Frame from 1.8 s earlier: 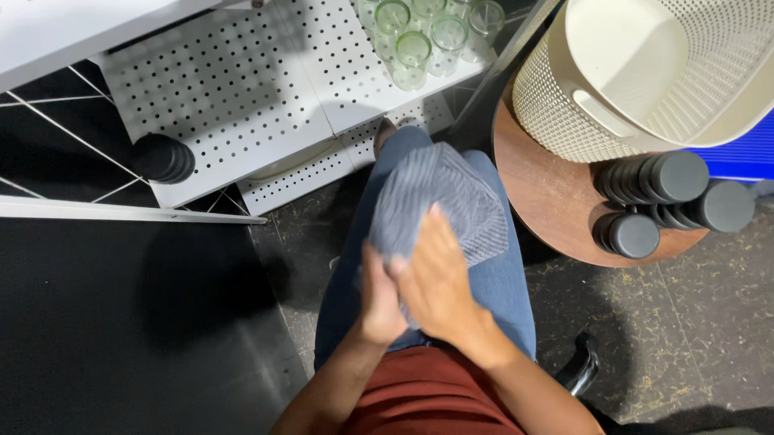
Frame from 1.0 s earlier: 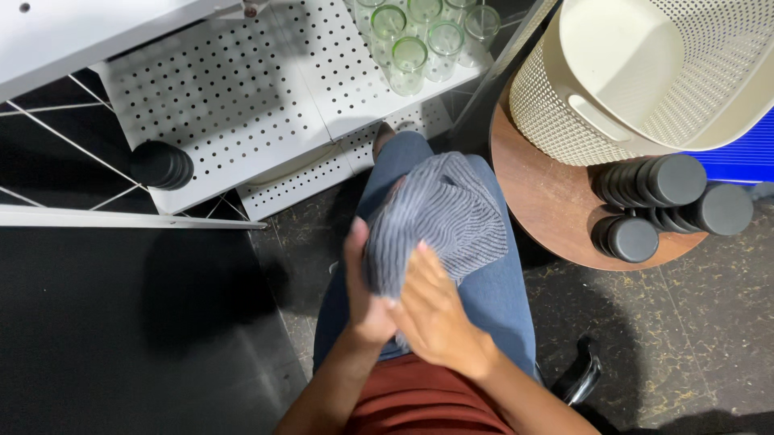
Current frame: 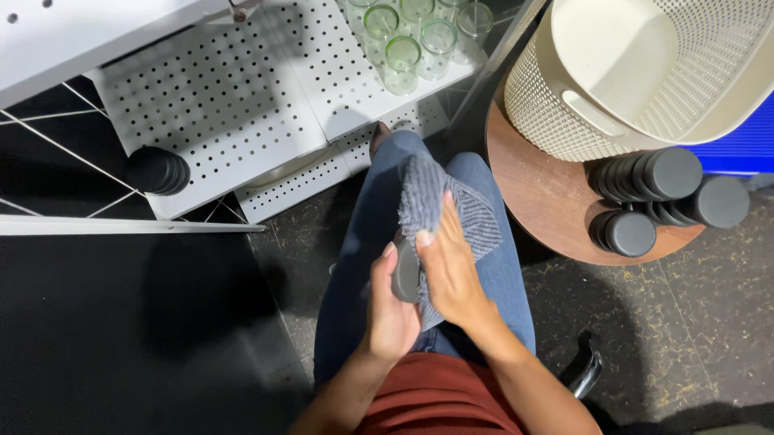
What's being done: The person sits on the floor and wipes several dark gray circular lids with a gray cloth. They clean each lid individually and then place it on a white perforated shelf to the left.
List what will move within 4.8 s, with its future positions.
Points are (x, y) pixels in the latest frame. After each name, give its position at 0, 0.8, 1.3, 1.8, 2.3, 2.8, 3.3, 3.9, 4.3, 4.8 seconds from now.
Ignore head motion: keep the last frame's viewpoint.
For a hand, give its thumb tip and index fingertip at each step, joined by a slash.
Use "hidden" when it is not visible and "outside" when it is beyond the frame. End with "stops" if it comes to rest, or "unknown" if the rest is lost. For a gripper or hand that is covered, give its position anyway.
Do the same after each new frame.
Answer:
gray striped cloth: (445, 217) (455, 226) (449, 201) (445, 207) (441, 205) (446, 199) (441, 205) (449, 200) (446, 215) (446, 217)
dark gray round lid: (405, 268) (415, 234) (421, 239) (433, 219) (435, 223) (438, 227) (440, 232) stops
left hand: (389, 252)/(429, 232) (401, 219)/(406, 198) (433, 228)/(424, 213) (436, 230)/(433, 216) (443, 231)/(446, 217) (451, 240)/(455, 222) (447, 242)/(446, 224) (453, 246)/(442, 230) stops
right hand: (423, 250)/(417, 207) (448, 274)/(441, 254) (477, 207)/(468, 193) (460, 210)/(456, 204) (464, 218)/(452, 208) (468, 218)/(456, 222) (466, 216)/(456, 208) (466, 224)/(448, 223) stops

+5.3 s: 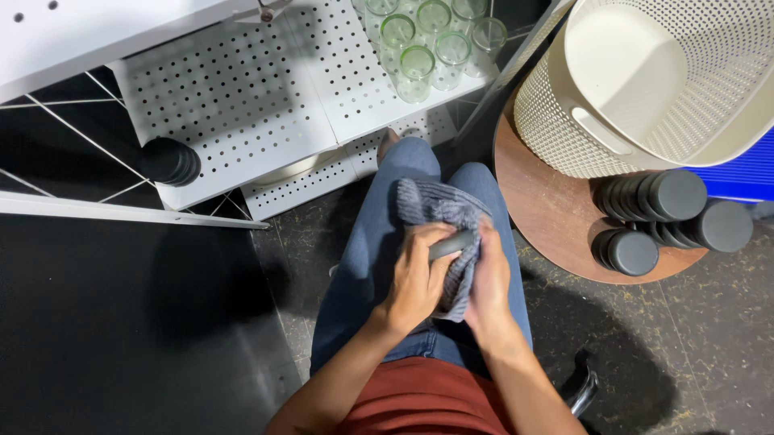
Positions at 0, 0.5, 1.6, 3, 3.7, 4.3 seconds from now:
gray striped cloth: (450, 224) (445, 218) (454, 216) (460, 218) (448, 218) (456, 243)
dark gray round lid: (449, 245) (456, 243) hidden (426, 251) (464, 241) (452, 234)
left hand: (455, 255)/(451, 243) (468, 252)/(459, 237) (390, 222)/(404, 193) (454, 234)/(451, 223) (465, 259)/(469, 233) (450, 249)/(450, 228)
right hand: (473, 230)/(463, 234) (482, 240)/(463, 241) (410, 260)/(401, 231) (468, 226)/(451, 213) (491, 227)/(471, 238) (479, 229)/(468, 235)

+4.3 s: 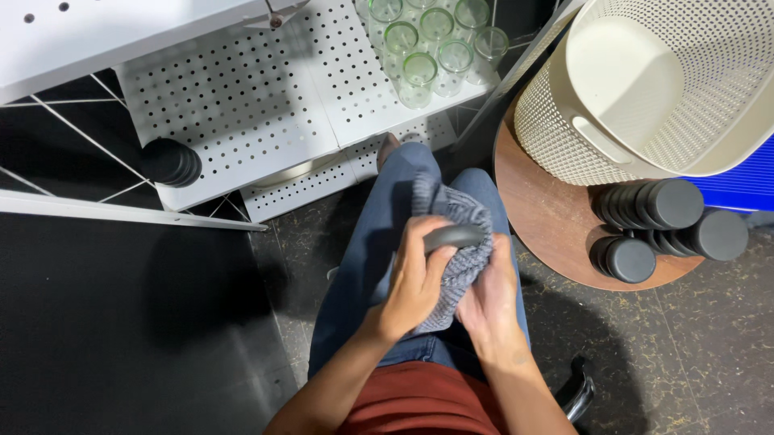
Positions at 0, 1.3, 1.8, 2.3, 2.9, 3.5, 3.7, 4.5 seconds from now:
gray striped cloth: (455, 248) (456, 218) (448, 224) (457, 224) (442, 237) (464, 241) (455, 248) (422, 255)
dark gray round lid: (452, 238) hidden (419, 248) (412, 243) (421, 254) (415, 240) (395, 229) (207, 194)
left hand: (450, 253)/(450, 233) (431, 233)/(458, 254) (405, 216)/(413, 214) (396, 208)/(433, 207) (450, 243)/(457, 242) (380, 225)/(401, 224) (364, 222)/(374, 223) (243, 220)/(189, 195)
right hand: (478, 234)/(467, 240) (449, 237)/(438, 229) (439, 239)/(444, 220) (436, 234)/(439, 190) (453, 199)/(437, 225) (461, 254)/(461, 230) (427, 271)/(433, 251) (232, 225)/(216, 173)

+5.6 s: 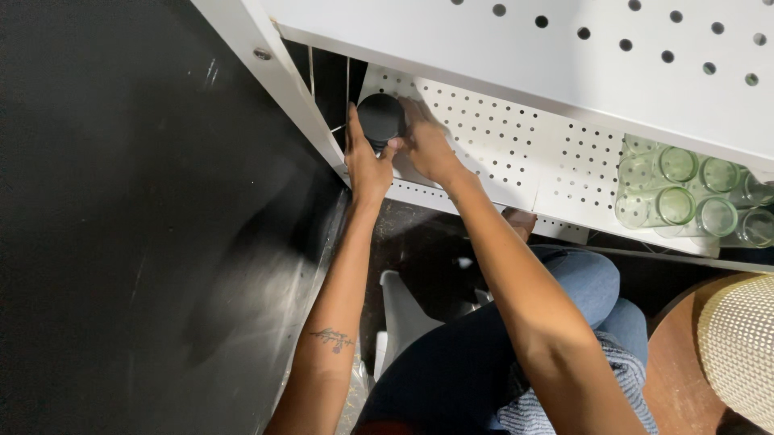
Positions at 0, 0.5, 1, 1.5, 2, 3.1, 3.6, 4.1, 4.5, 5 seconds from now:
dark gray round lid: (380, 116) (380, 114) (380, 114) (381, 111) (399, 88) hidden hidden hidden hidden hidden
stack of dark gray lids: (380, 133) (380, 133) (380, 133) (383, 124) (400, 97) (401, 64) (399, 81) (408, 72) (416, 64) (416, 64)
left hand: (395, 146)/(352, 105) (394, 149)/(355, 104) (388, 160)/(344, 114) (378, 168)/(360, 137) (399, 122)/(376, 86) (399, 101)/(388, 69) (407, 110)/(378, 66) (403, 111)/(387, 75) (500, 190)/(498, 157) outside
right hand: (387, 144)/(400, 100) (394, 144)/(403, 98) (412, 138)/(416, 117) (412, 160)/(404, 148) (411, 125)/(413, 107) (403, 111)/(393, 82) (401, 98)/(409, 80) (404, 119)/(404, 113) (514, 220)/(509, 187) outside

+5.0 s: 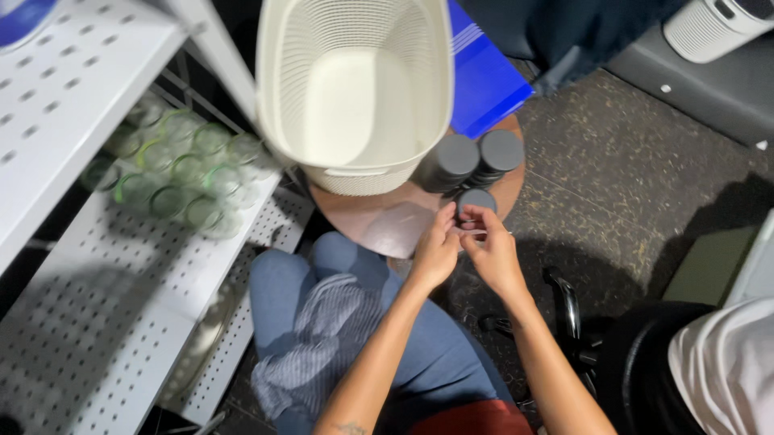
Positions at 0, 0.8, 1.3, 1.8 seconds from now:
gray striped cloth: (317, 347) (317, 347) (335, 338) (336, 283)
dark gray round lid: (476, 205) (444, 228) (236, 394) (266, 375)
left hand: (450, 240)/(451, 208) (418, 221)/(429, 208) (197, 404)/(220, 356) (225, 385)/(251, 336)
right hand: (460, 244)/(464, 215) (433, 266)/(457, 210) (310, 409)/(297, 379) (341, 353)/(332, 339)

